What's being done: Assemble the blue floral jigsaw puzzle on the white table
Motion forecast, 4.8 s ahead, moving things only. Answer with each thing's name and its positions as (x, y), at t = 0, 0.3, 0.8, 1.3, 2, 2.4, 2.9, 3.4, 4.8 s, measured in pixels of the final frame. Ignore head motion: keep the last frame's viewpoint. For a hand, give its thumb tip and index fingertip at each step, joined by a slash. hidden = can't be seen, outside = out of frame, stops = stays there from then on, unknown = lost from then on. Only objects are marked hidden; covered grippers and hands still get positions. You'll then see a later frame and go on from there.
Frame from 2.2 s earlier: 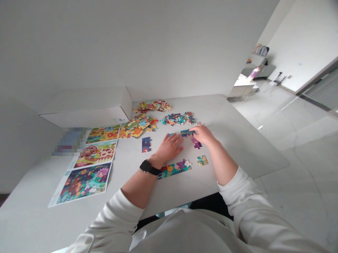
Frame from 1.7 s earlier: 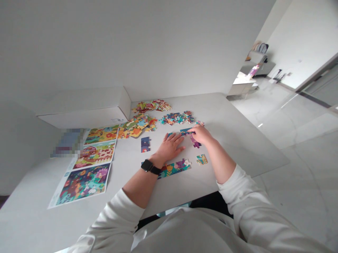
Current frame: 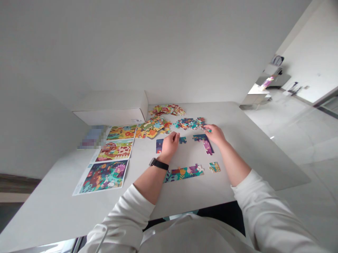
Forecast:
blue and orange puzzle piece: hidden hidden hidden hidden (198, 119) (193, 140) (183, 148) (182, 153) (186, 135)
left hand: (178, 134)/(177, 140) (178, 134)/(179, 138) (178, 133)/(180, 137) (178, 132)/(181, 137) (179, 132)/(181, 135) (179, 133)/(178, 134) (178, 147)/(177, 146) (182, 151)/(179, 150) (167, 136)/(164, 132)
right hand: (205, 131)/(202, 127) (197, 124)/(195, 121) (191, 125)/(190, 121) (192, 125)/(190, 120) (197, 119)/(202, 119) (194, 141)/(197, 138) (184, 150)/(188, 148) (184, 151)/(185, 149) (188, 138)/(184, 129)

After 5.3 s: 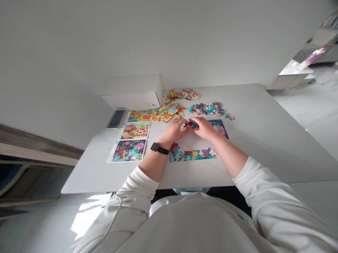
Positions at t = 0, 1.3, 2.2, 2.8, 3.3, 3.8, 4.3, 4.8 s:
left hand: (187, 130)/(189, 124) (189, 129)/(192, 126) (190, 131)/(193, 127) (190, 131)/(192, 125) (180, 122)/(178, 126) (182, 122)/(176, 132) (184, 123)/(177, 133) (184, 124)/(177, 134)
right hand: (193, 129)/(187, 121) (197, 127)/(194, 125) (197, 127)/(194, 124) (197, 126)/(193, 121) (237, 104)/(234, 98) (210, 116)/(207, 112) (206, 113)/(205, 110) (207, 117)/(207, 112)

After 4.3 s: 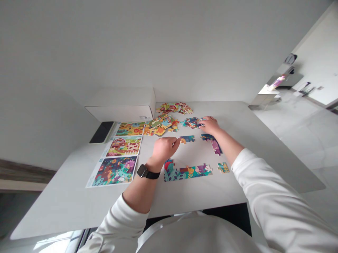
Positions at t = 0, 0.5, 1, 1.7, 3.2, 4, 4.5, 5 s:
dark blue puzzle piece: hidden hidden (202, 127) (189, 142) (175, 139) stops
left hand: (180, 139)/(173, 149) (181, 139)/(173, 150) (178, 139)/(177, 143) (185, 144)/(183, 140) (166, 137)/(168, 134) (171, 142)/(173, 138) stops
right hand: (200, 127)/(198, 124) (200, 130)/(200, 126) (203, 128)/(202, 126) (191, 140)/(190, 133) (181, 141)/(176, 139) (180, 143)/(175, 139) (184, 141)/(180, 137) (184, 141)/(181, 136)

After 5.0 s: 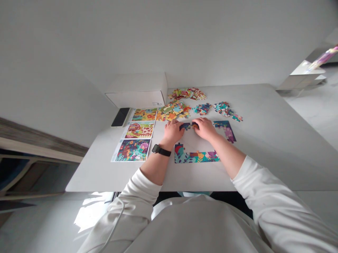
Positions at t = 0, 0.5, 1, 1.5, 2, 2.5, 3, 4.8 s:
right hand: (195, 127)/(191, 122) (194, 127)/(190, 121) (192, 127)/(189, 123) (195, 125)/(191, 121) (208, 125)/(202, 124) (205, 126)/(201, 125) (204, 126)/(199, 126) (224, 101)/(227, 101)

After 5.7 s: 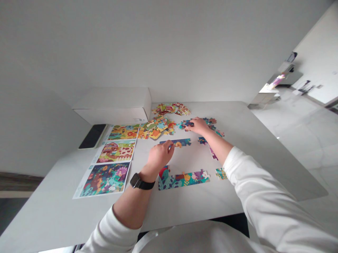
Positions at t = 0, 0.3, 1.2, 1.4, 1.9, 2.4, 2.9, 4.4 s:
right hand: (187, 128)/(188, 124) (192, 128)/(192, 123) (188, 128)/(187, 124) (194, 126)/(193, 122) (199, 127)/(196, 122) (187, 127)/(188, 123) (182, 125)/(183, 121) (205, 126)/(203, 122)

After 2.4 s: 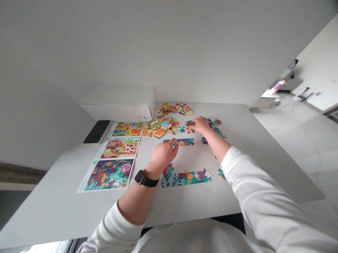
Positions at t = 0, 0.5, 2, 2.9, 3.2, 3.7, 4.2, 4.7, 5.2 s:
turquoise puzzle piece: hidden hidden hidden (206, 123) (202, 122) (200, 118) (191, 123) stops
left hand: (177, 145)/(176, 143) (177, 145)/(176, 143) (177, 146)/(176, 144) (198, 124)/(198, 121) (201, 123)/(200, 118) (196, 118)/(196, 118) (188, 120)/(187, 122) (186, 121)/(185, 122) (199, 122)/(197, 119)
right hand: (190, 126)/(191, 123) (185, 125)/(186, 121) (207, 127)/(206, 123) (216, 120)/(213, 119) (215, 121)/(212, 120) stops

